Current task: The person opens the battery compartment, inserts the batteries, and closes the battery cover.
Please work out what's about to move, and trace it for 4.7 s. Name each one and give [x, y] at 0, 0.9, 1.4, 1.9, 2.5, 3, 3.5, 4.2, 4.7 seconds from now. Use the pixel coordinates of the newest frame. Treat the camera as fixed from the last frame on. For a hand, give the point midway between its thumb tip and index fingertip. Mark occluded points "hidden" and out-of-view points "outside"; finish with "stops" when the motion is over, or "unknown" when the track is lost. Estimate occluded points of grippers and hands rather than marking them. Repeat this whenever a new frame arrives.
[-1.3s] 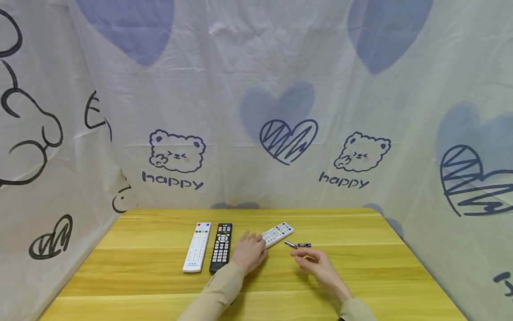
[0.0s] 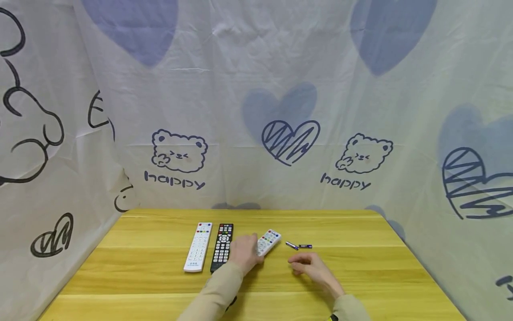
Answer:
white remote control: [262, 247] [254, 248] [254, 253] [251, 254] [253, 256] [252, 258] [254, 260] stops
white battery cover: hidden hidden [261, 264] [260, 265] [262, 269] [261, 270] [263, 273] stops
left hand: [257, 248] [251, 233] [249, 238] [244, 240] [245, 243] [243, 244] [245, 245] stops
right hand: [286, 258] [286, 258] [285, 259] [285, 258] [283, 258] [273, 259] [261, 259] [259, 265] [258, 266]

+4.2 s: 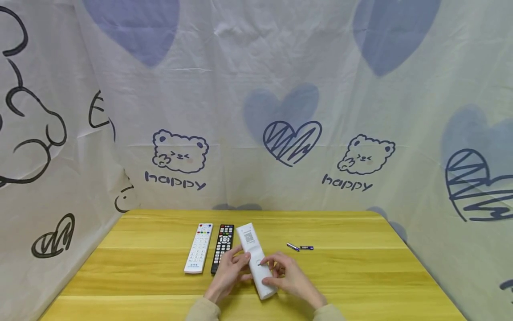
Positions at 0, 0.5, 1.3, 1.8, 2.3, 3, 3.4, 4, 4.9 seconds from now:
white battery cover: [265, 276] [264, 277] [264, 277] [265, 277] [265, 277] [267, 277] [265, 275] [267, 276] [273, 267]
right hand: [260, 267] [259, 268] [258, 269] [259, 270] [259, 271] [260, 271] [260, 269] [262, 269] [269, 260]

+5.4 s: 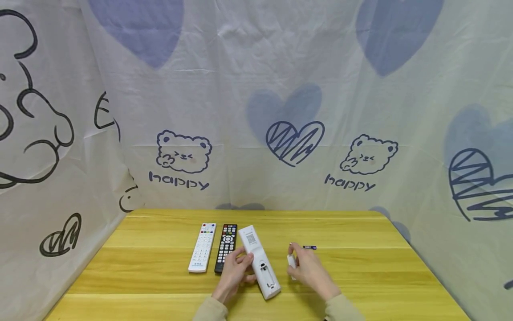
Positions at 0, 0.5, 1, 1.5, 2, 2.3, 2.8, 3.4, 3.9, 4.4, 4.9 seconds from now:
white battery cover: [292, 263] [301, 263] [314, 264] [322, 267] stops
blue and silver battery: [296, 247] [296, 247] [296, 247] [296, 247] [296, 247] [296, 247] [296, 247] [292, 246] [292, 247] [289, 249] [279, 254]
right hand: [285, 258] [294, 256] [308, 256] [311, 256] [312, 256] [308, 250] [294, 242] [293, 242] [291, 245] [283, 245] [273, 249]

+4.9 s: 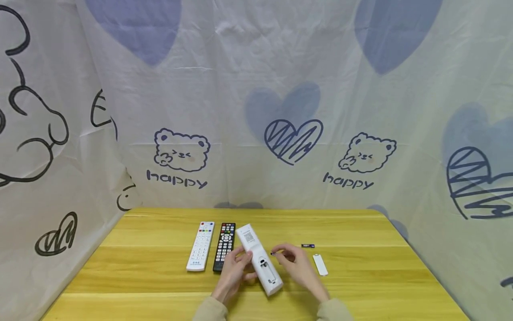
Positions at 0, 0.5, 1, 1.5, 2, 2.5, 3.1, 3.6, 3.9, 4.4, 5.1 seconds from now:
blue and silver battery: [277, 252] [273, 261] [270, 265] [269, 268] [270, 270] [270, 272] [270, 272] [269, 271] [271, 273] stops
right hand: [271, 248] [268, 256] [270, 261] [270, 269] [270, 270] [272, 273] [272, 272] [272, 270] [278, 259] [296, 243] [301, 240]

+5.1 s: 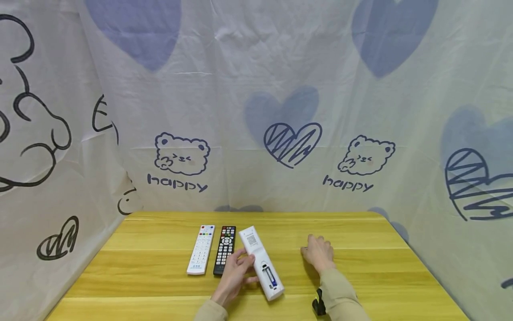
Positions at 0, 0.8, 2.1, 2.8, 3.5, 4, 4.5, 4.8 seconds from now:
blue and silver battery: [303, 249] [304, 251] [289, 251] [281, 254] [268, 265] [267, 270] [267, 273] [268, 277]
right hand: [302, 243] [303, 248] [280, 246] [273, 249] [265, 258] [262, 264] stops

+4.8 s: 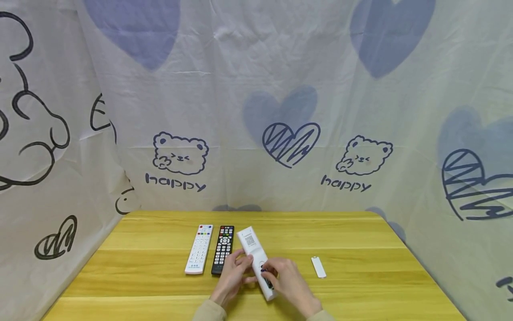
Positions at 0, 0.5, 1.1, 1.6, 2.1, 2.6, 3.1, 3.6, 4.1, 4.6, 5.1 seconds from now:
right hand: [260, 267] [261, 267] [265, 263] [268, 263] [267, 263] [266, 262] [266, 262] [296, 256] [309, 255] [308, 257] [305, 253]

